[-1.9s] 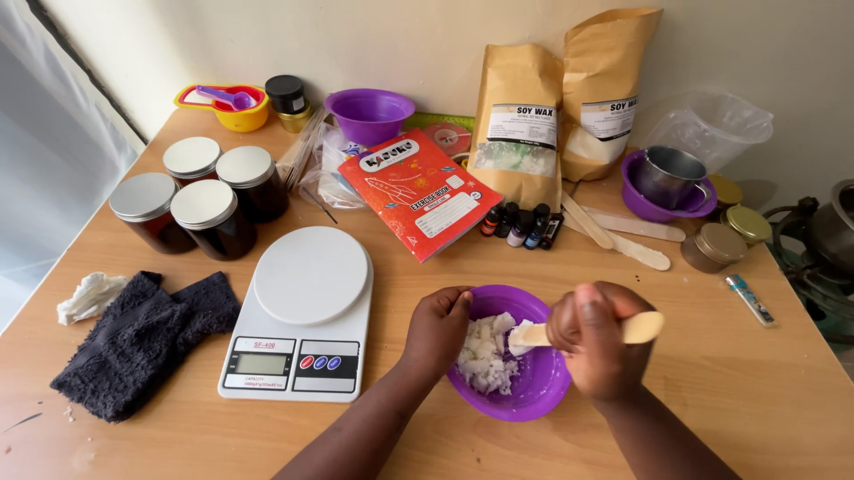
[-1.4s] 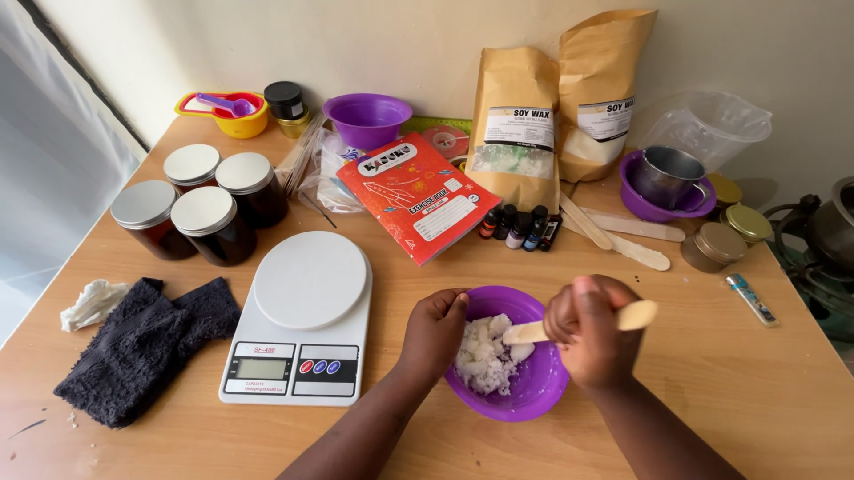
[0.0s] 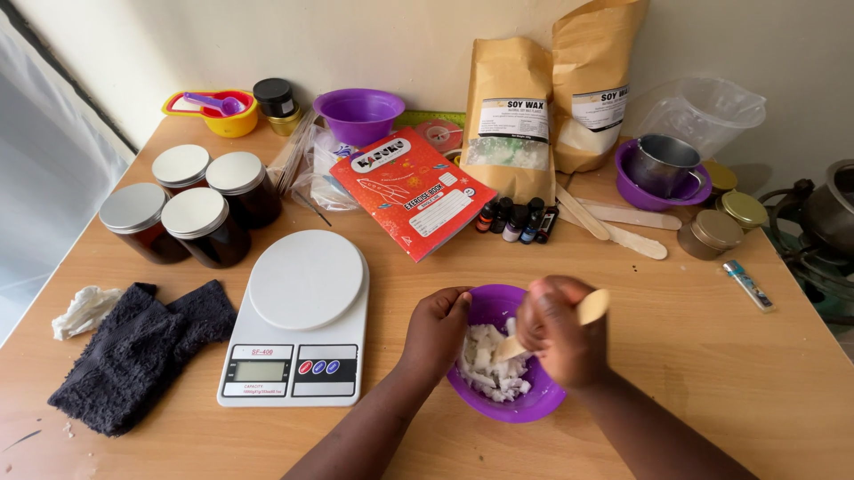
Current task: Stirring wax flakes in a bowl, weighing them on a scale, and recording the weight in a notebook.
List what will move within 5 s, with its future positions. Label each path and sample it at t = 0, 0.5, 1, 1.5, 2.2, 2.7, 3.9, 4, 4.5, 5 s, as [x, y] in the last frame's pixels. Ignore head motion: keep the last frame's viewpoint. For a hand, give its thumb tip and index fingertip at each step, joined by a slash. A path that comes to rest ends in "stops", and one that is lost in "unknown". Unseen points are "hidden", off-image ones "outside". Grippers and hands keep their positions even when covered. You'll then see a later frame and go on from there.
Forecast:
wooden stirring stick: [550, 329] [541, 342] [583, 325] [553, 334] [558, 322] [564, 311] [549, 312] [563, 313] [534, 331] [555, 330]
left hand: [468, 295]/[487, 303] [466, 294]/[488, 298] [467, 294]/[482, 292] [462, 292]/[481, 301] [461, 293]/[474, 290] [462, 293]/[476, 289] [457, 291]/[470, 287] [464, 295]/[478, 292] [469, 301]/[481, 302] [468, 296]/[452, 321]
right hand: [537, 289]/[544, 335] [527, 305]/[535, 353] [575, 269]/[590, 320] [535, 294]/[545, 343] [535, 279]/[549, 331] [549, 263]/[560, 310] [530, 274]/[538, 324] [551, 270]/[559, 322] [511, 290]/[526, 338] [546, 292]/[548, 336]

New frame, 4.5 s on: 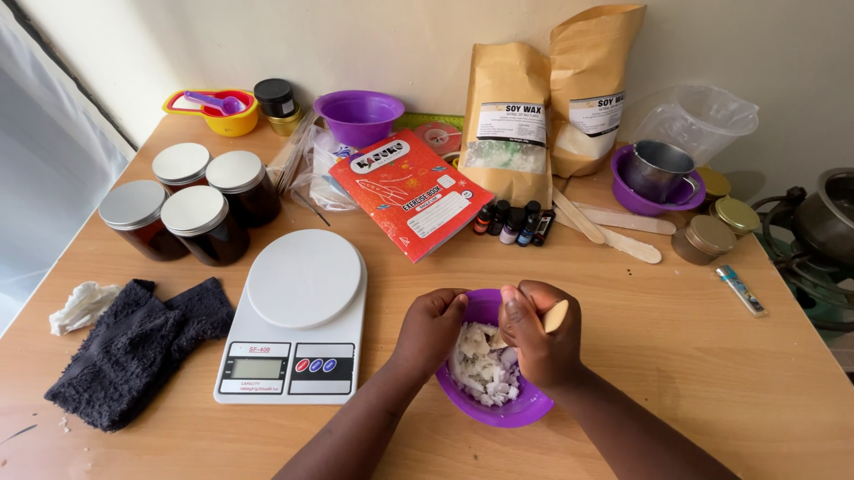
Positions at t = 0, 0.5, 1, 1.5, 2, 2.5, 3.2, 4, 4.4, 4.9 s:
wooden stirring stick: [528, 328] [548, 327] [547, 328] [540, 310] [568, 312] [545, 311] [540, 334] [530, 362] [535, 345] [561, 337]
left hand: [465, 300]/[477, 301] [464, 295]/[448, 320] [460, 301]/[474, 300] [464, 300]/[476, 306] [465, 301]/[478, 305] [463, 298]/[476, 300] [464, 296]/[471, 317] [463, 295]/[469, 317] [463, 296]/[464, 319] [463, 296]/[456, 321]
right hand: [506, 288]/[520, 335] [540, 289]/[542, 333] [529, 292]/[547, 337] [543, 255]/[555, 289] [585, 246]/[593, 286] [546, 254]/[551, 288] [524, 302]/[531, 344] [498, 361]/[506, 383] [545, 307]/[544, 356] [557, 296]/[568, 343]

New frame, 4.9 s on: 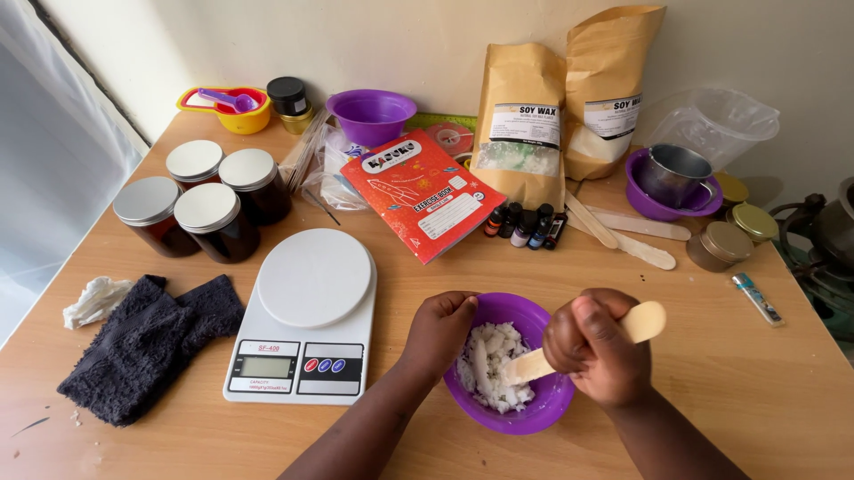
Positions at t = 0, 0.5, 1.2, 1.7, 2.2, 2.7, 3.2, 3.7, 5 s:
wooden stirring stick: [580, 347] [544, 383] [565, 347] [551, 349] [568, 344] [540, 354] [585, 348] [575, 368] [541, 373]
left hand: [475, 299]/[468, 325] [476, 300]/[467, 325] [475, 298]/[465, 324] [475, 299]/[476, 323] [474, 300]/[467, 326] [475, 298]/[460, 323] [465, 300]/[475, 310] [484, 303]/[491, 298] [477, 301]/[485, 321]
right hand: [578, 305]/[587, 353] [503, 393]/[546, 397] [570, 295]/[572, 344] [552, 301]/[553, 354] [573, 294]/[574, 346] [534, 305]/[537, 356] [593, 294]/[592, 349] [568, 326]/[576, 374] [500, 374]/[515, 387]

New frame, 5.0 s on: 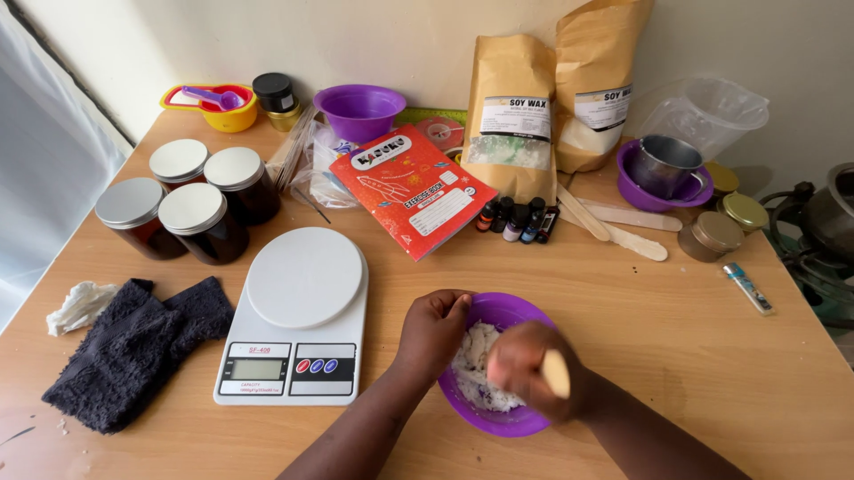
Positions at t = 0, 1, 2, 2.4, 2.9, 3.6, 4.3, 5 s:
wooden stirring stick: [531, 369] [536, 354] [542, 354] [556, 344] [576, 312] [548, 349] [547, 339] [542, 353]
right hand: [490, 372]/[505, 384] [520, 313]/[529, 360] [516, 319]/[541, 359] [552, 291]/[566, 343] [587, 253]/[592, 290] [530, 319]/[546, 359] [534, 298]/[547, 343] [519, 321]/[530, 367]

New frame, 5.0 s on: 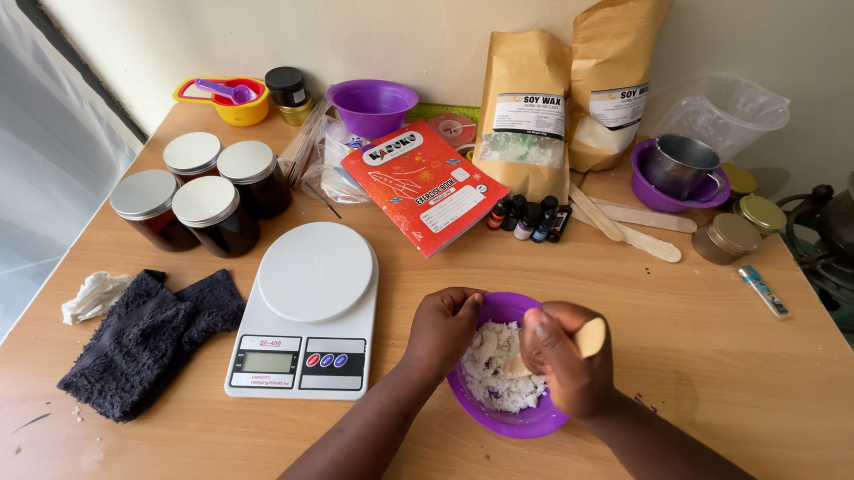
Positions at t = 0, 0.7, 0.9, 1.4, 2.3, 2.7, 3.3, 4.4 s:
wooden stirring stick: [556, 352] [589, 325] [560, 325] [549, 343] [550, 347] [610, 329] [575, 344] [559, 341]
purple bowl with wax flakes: [511, 365] [511, 366] [509, 365] [525, 366] [511, 360] [512, 359] [501, 349] [507, 353]
left hand: [479, 296]/[493, 305] [479, 296]/[492, 306] [483, 301]/[494, 303] [496, 310]/[503, 302] [475, 304]/[490, 299] [474, 302]/[491, 302] [465, 295]/[479, 292] [469, 300]/[482, 296]
right hand: [534, 319]/[544, 366] [615, 277]/[591, 334] [574, 281]/[557, 326] [517, 332]/[560, 353] [542, 304]/[549, 346] [616, 274]/[617, 326] [546, 310]/[569, 347] [536, 306]/[566, 335]

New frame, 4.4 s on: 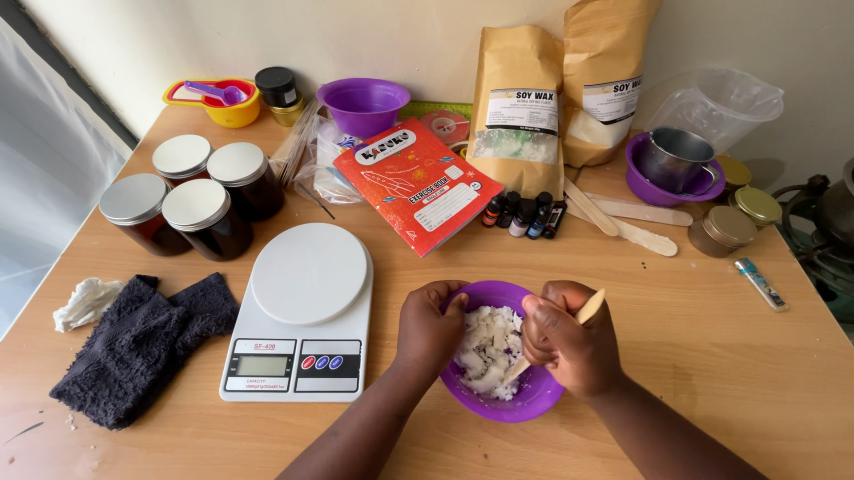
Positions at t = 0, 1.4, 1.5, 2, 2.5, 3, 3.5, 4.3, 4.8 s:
wooden stirring stick: [552, 339] [549, 339] [553, 334] [538, 352] [553, 359] [549, 349] [556, 353] [562, 330] [547, 327]
right hand: [528, 304]/[559, 333] [529, 314]/[557, 345] [531, 306]/[565, 334] [516, 336]/[551, 359] [514, 355]/[567, 369] [518, 348]/[561, 367] [522, 358]/[571, 367] [533, 297]/[562, 334] [530, 290]/[558, 325]

